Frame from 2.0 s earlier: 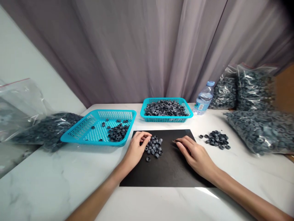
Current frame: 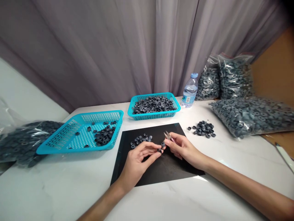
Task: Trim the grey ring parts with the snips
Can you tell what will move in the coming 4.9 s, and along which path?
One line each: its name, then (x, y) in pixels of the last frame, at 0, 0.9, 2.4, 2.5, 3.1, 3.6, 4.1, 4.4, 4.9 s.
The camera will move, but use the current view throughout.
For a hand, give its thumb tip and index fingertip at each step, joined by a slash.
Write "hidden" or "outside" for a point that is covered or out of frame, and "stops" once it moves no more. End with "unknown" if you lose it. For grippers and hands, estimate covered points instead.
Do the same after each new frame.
small grey ring part: (161, 150) (159, 148) (155, 147) (155, 147) (159, 151) stops
left hand: (160, 154)/(159, 148) (159, 151)/(158, 145) (155, 146)/(155, 144) (155, 146)/(154, 144) (160, 151)/(158, 155) (162, 153)/(160, 147) (160, 150)/(162, 148) (160, 148)/(164, 145) (163, 153)/(163, 147)

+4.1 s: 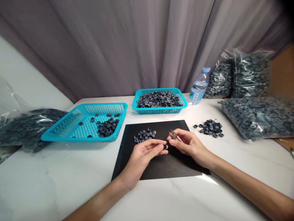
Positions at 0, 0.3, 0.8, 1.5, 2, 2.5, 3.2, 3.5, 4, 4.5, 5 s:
small grey ring part: (165, 147) (164, 144) (165, 145) (164, 145) (163, 145) (165, 143) (161, 142) stops
left hand: (164, 144)/(166, 143) (165, 143)/(168, 140) (167, 148)/(167, 142) (166, 147)/(167, 142) (166, 147)/(165, 143) (163, 143)/(165, 149) (161, 141)/(159, 143) (161, 140)/(165, 139) (161, 140)/(164, 140) stops

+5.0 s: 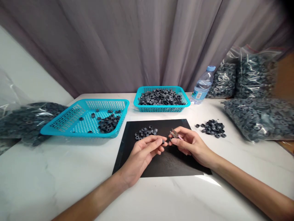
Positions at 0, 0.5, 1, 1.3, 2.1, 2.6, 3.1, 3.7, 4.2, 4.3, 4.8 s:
small grey ring part: (163, 141) (161, 141) (164, 144) (163, 144) (166, 144) (164, 142) (163, 141) (165, 141) (143, 123) (126, 114) hidden
left hand: (163, 140)/(166, 140) (160, 137)/(163, 139) (161, 136)/(168, 142) (160, 136)/(169, 141) (167, 142)/(171, 142) (164, 140)/(169, 143) (162, 139)/(168, 144) (164, 139)/(169, 145) (144, 126)/(144, 123) (128, 117)/(128, 114) (112, 115)/(117, 111)
right hand: (172, 140)/(171, 138) (173, 141)/(171, 139) (173, 138)/(173, 141) (173, 137)/(172, 142) (173, 135)/(173, 144) (173, 135)/(170, 141) (173, 137)/(170, 140) (173, 139)/(171, 141) (171, 141)/(169, 142) stops

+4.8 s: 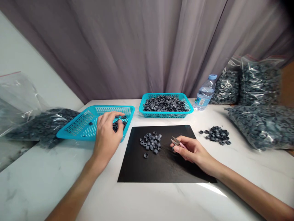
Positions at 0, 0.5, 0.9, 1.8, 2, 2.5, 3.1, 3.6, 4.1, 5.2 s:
small metal snips with pink handles: (177, 142) (179, 144) (178, 145) (178, 143) (177, 142) (179, 140) (177, 142) (174, 144) (173, 146) (173, 148)
small grey ring part: (174, 150) (172, 151) (171, 151) (171, 150) (170, 149) (169, 149) (168, 146) (167, 144) (166, 145) (168, 150)
left hand: (120, 120)/(125, 116) (170, 155)/(172, 152) (170, 154)/(171, 154) (174, 156)/(173, 148) (172, 154)/(173, 146) (172, 154)/(172, 147) (168, 147)/(173, 143) (166, 144)/(169, 140) (166, 144)/(171, 143) (168, 146)/(172, 146)
right hand: (174, 147)/(172, 148) (174, 152)/(175, 148) (175, 151)/(176, 150) (176, 147)/(175, 151) (175, 147)/(175, 150) (175, 145)/(170, 143) (177, 148)/(170, 134) (178, 150)/(174, 141) stops

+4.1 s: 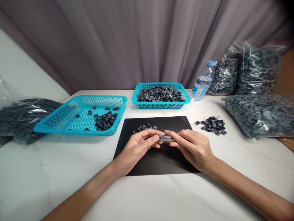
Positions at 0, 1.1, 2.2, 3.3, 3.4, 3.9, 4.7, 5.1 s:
small metal snips with pink handles: (167, 138) (167, 140) (167, 143) (167, 144) stops
small grey ring part: (160, 138) (161, 143) (161, 144) (161, 145) stops
left hand: (160, 137)/(165, 135) (162, 139)/(166, 138) (162, 139)/(166, 142) (162, 141)/(166, 144) (163, 141)/(167, 144) (163, 141)/(167, 145) (162, 140)/(164, 143) (163, 141)/(164, 146)

